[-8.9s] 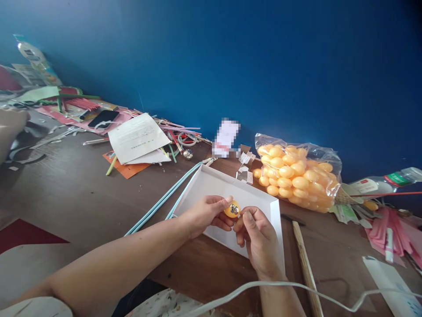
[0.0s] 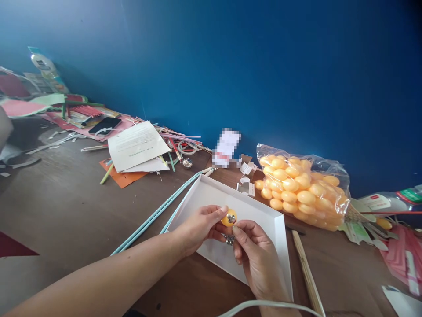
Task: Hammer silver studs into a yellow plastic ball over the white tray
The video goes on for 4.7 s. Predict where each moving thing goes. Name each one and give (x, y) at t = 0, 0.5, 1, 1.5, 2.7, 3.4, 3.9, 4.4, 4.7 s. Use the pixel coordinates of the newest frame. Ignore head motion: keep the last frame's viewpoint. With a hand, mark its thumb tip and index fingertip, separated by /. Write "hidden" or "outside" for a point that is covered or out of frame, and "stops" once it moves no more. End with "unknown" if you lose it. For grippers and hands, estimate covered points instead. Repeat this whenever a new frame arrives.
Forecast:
right hand: (236, 227)/(236, 227) (236, 226)/(236, 227) (237, 227)/(237, 227) (238, 227)/(238, 228) (239, 227)/(239, 227) (240, 229)/(240, 229) (239, 229)/(239, 231) (238, 230)/(239, 233) (239, 228)/(242, 234)

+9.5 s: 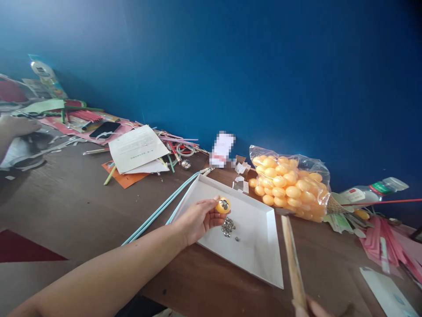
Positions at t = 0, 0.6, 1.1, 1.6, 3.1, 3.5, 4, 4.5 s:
yellow plastic ball: (224, 206) (224, 208) (225, 209) (223, 208) (229, 212) (230, 213) stops
wooden-handled hammer: hidden (308, 279) (306, 269) stops
silver stud: (237, 239) (237, 239) (237, 238) (238, 216) (234, 218) (236, 218) (238, 221) (238, 222)
left hand: (221, 196)/(224, 205) (220, 200)/(225, 207) (221, 200)/(224, 205) (222, 200)/(225, 206) (227, 206)/(228, 210) (228, 207)/(232, 209) (231, 211)/(238, 212) (234, 213)/(238, 211)

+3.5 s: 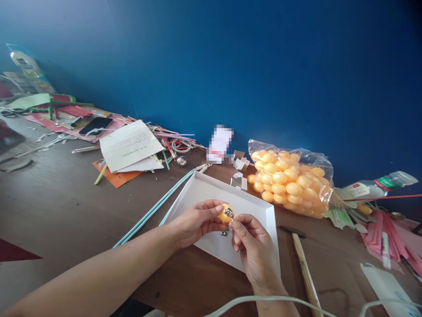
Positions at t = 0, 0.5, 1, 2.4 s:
left hand: (224, 207)/(228, 209) (227, 212)/(235, 212) (230, 214)/(234, 211) (233, 218)/(233, 213)

